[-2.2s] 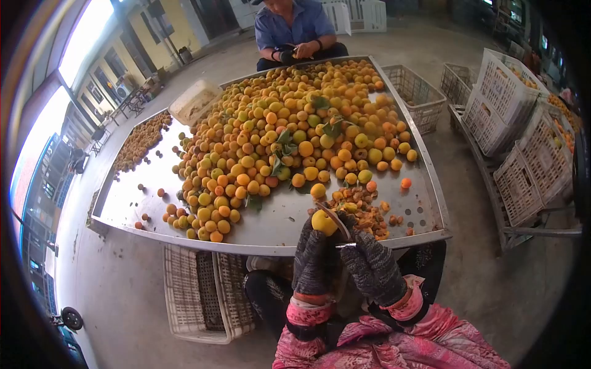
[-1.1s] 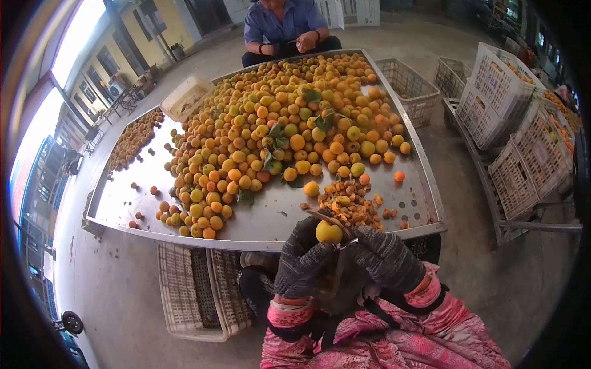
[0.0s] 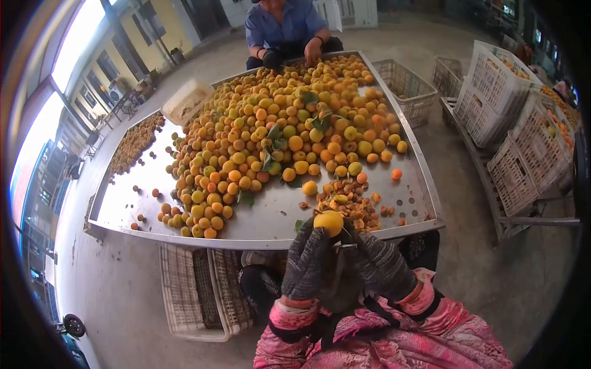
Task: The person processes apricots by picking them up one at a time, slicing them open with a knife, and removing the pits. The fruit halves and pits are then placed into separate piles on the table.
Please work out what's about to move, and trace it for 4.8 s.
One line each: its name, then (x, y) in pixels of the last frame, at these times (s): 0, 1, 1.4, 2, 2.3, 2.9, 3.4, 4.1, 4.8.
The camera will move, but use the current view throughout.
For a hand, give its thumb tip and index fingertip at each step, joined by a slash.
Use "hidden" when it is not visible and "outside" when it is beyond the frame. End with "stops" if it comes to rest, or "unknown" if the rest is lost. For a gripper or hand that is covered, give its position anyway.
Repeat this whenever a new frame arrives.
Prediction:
curved knife with red handle: (345, 237) (343, 238) (349, 238) (347, 236) (350, 237) (377, 218) (339, 231) (336, 254) (327, 256)
yellow apricot: (328, 223) (327, 227) (327, 231) (328, 227) (330, 228) (326, 234) (335, 247) (321, 256) (309, 256)
left hand: (334, 239)/(323, 216) (326, 238)/(331, 225) (328, 244)/(325, 225) (328, 234)/(332, 217) (328, 237)/(329, 217) (325, 235)/(333, 230) (327, 246)/(332, 238) (296, 244)/(313, 240) (307, 262)/(311, 249)
right hand: (352, 265)/(346, 242) (346, 271)/(340, 249) (360, 265)/(347, 249) (352, 269)/(345, 246) (361, 261)/(347, 252) (364, 240)/(367, 217) (330, 270)/(335, 228) (320, 271)/(329, 246) (314, 269)/(317, 250)

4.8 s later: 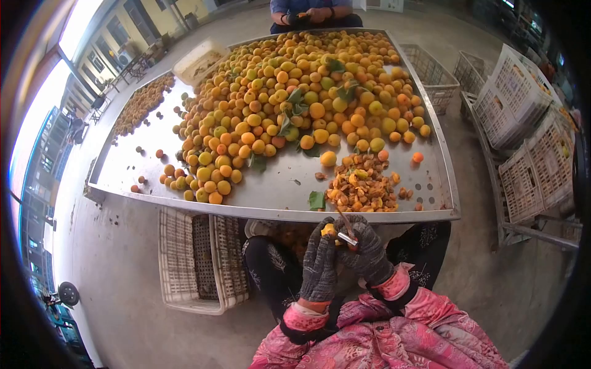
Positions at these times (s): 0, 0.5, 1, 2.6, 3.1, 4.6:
curved knife with red handle: (349, 233) (456, 194) (455, 203) (443, 201) (354, 253) (386, 177)
yellow apricot: (330, 232) (357, 241) (371, 239) (366, 242) hidden hidden
left hand: (328, 238)/(331, 224) (342, 229)/(360, 227) (355, 228)/(371, 225) (356, 223)/(367, 226) (345, 226)/(356, 231) (338, 162)/(321, 152)
right hand: (334, 247)/(340, 226) (429, 199)/(426, 182) (419, 204)/(422, 192) (395, 212)/(398, 197) (362, 258)/(360, 234) (382, 197)/(390, 185)

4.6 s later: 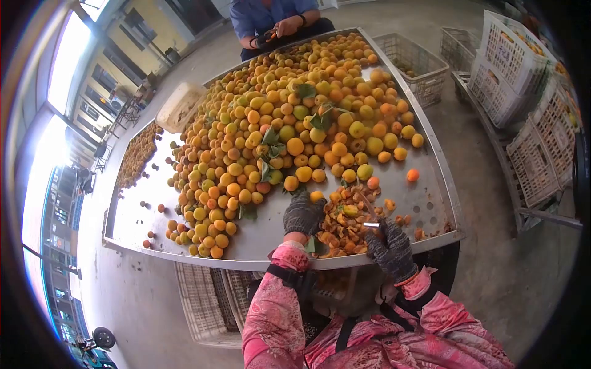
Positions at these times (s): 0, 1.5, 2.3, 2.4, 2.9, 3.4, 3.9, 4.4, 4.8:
curved knife with red handle: (372, 218) (343, 275) (351, 286) (351, 284) (355, 280) (356, 291) (357, 281) (362, 287) (355, 281)
yellow-orange apricot: (317, 197) (314, 291) (314, 310) (317, 311) (329, 302) (331, 308) (336, 287) (335, 307) (334, 289)
left hand: (324, 203)/(306, 193) (317, 284)/(314, 260) (322, 297)/(321, 262) (322, 299)/(324, 264) (340, 294)/(337, 266) (337, 297)/(339, 274) (338, 288)/(339, 267) (343, 297)/(339, 267) (335, 280)/(347, 264)
right hand: (370, 240)/(378, 225) (351, 304)/(343, 286) (361, 315)/(348, 300) (354, 316)/(344, 301) (354, 315)/(348, 296) (361, 310)/(355, 287) (363, 307)/(357, 290) (367, 314)/(360, 296) (358, 306)/(355, 287)

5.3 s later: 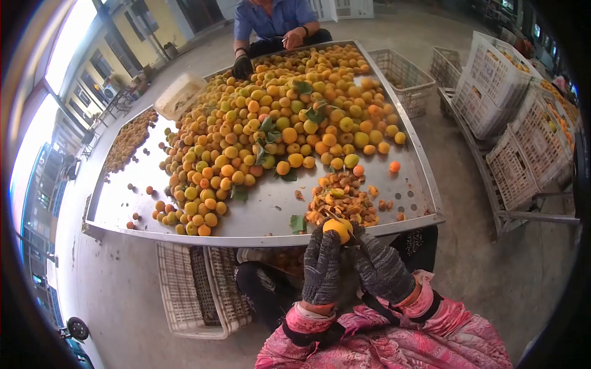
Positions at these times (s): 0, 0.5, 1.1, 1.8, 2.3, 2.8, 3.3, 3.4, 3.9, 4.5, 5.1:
curved knife with red handle: (351, 235) (355, 234) (352, 235) (354, 235) (353, 241) (345, 241) (342, 240) (338, 235) (339, 210) (328, 220) (330, 228)
yellow-orange apricot: (337, 231) (338, 231) (340, 233) (340, 233) (340, 240) (336, 232) (334, 235) (331, 232) (322, 227) (318, 241) (311, 240)
left hand: (335, 236)/(336, 224) (338, 236)/(339, 223) (336, 236)/(336, 224) (340, 240)/(339, 226) (347, 244)/(346, 228) (338, 235)/(331, 225) (336, 238)/(334, 229) (329, 234)/(327, 226) (308, 220)/(323, 216) (312, 244)/(314, 233) (314, 248)/(307, 230)
right hand: (355, 261)/(348, 243) (359, 269)/(347, 251) (359, 251)/(350, 248) (361, 247)/(352, 251) (365, 261)/(351, 249) (349, 262)/(345, 244) (349, 272)/(338, 259) (347, 267)/(339, 253) (327, 230)/(331, 218) (323, 231)/(320, 232) (329, 237)/(321, 244)

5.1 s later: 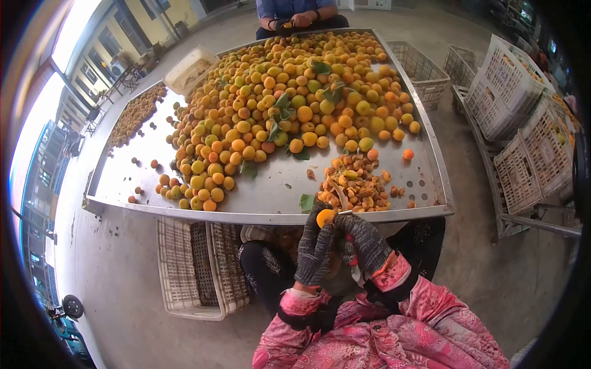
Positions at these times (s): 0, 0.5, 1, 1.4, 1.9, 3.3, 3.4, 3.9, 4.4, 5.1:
curved knife with red handle: (345, 208) (424, 186) (446, 188) (444, 194) (438, 196) (358, 222) (345, 229) (364, 183) (372, 176) (371, 182)
yellow-orange apricot: (326, 219) (338, 225) (363, 231) (366, 230) (366, 231) (344, 224) hidden hidden hidden hidden
orange apricot: (295, 146) (295, 146) (295, 146) (295, 146) (295, 146) (295, 146) (295, 146) (295, 146) (297, 145) (330, 157)
left hand: (329, 227)/(322, 208) (325, 216)/(343, 210) (342, 219)/(363, 215) (362, 225)/(368, 216) (379, 237)/(361, 214) (332, 216)/(347, 215) (327, 223)/(340, 218) (293, 242)/(302, 240) (300, 146)/(285, 144) (333, 165)/(319, 143)
right hand: (344, 217)/(335, 224) (402, 191)/(395, 193) (425, 179)/(421, 174) (414, 189)/(418, 177) (407, 192)/(408, 183) (360, 229)/(359, 212) (345, 241)/(347, 222) (357, 191)/(364, 176) (367, 192)/(375, 181) (368, 201)/(368, 191)

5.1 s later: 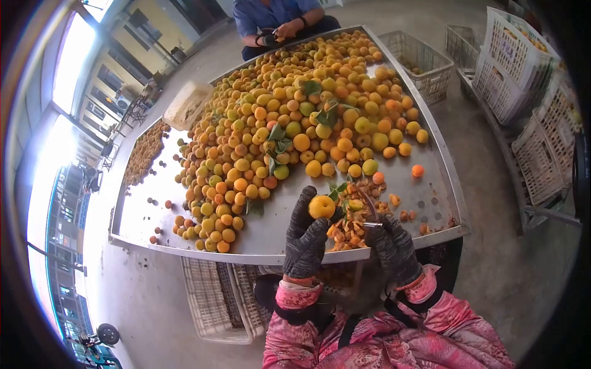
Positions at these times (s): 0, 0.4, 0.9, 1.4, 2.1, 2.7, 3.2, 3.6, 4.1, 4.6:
curved knife with red handle: (373, 219) (371, 217) (356, 238) (353, 237) (350, 248) (354, 252) (356, 254) (360, 262) (354, 268) (382, 269)
orange apricot: (321, 208) (328, 223) (330, 222) (335, 234) (334, 249) (338, 254) (340, 251) (337, 267) (338, 276) (338, 277)
left hand: (323, 218)/(309, 191) (324, 234)/(325, 205) (331, 232)/(327, 208) (336, 241)/(330, 223) (342, 254)/(343, 237) (339, 257)/(342, 240) (353, 270)/(340, 242) (341, 274)/(341, 254) (349, 275)/(349, 257) (328, 269)/(341, 267)
right hand: (370, 241)/(371, 227) (360, 236)/(360, 213) (355, 261)/(352, 245) (354, 263)/(354, 241) (357, 282)/(342, 267) (356, 288)/(349, 270) (363, 279)/(359, 259) (366, 282)/(363, 262) (366, 294)/(357, 274) (365, 300)/(366, 270)

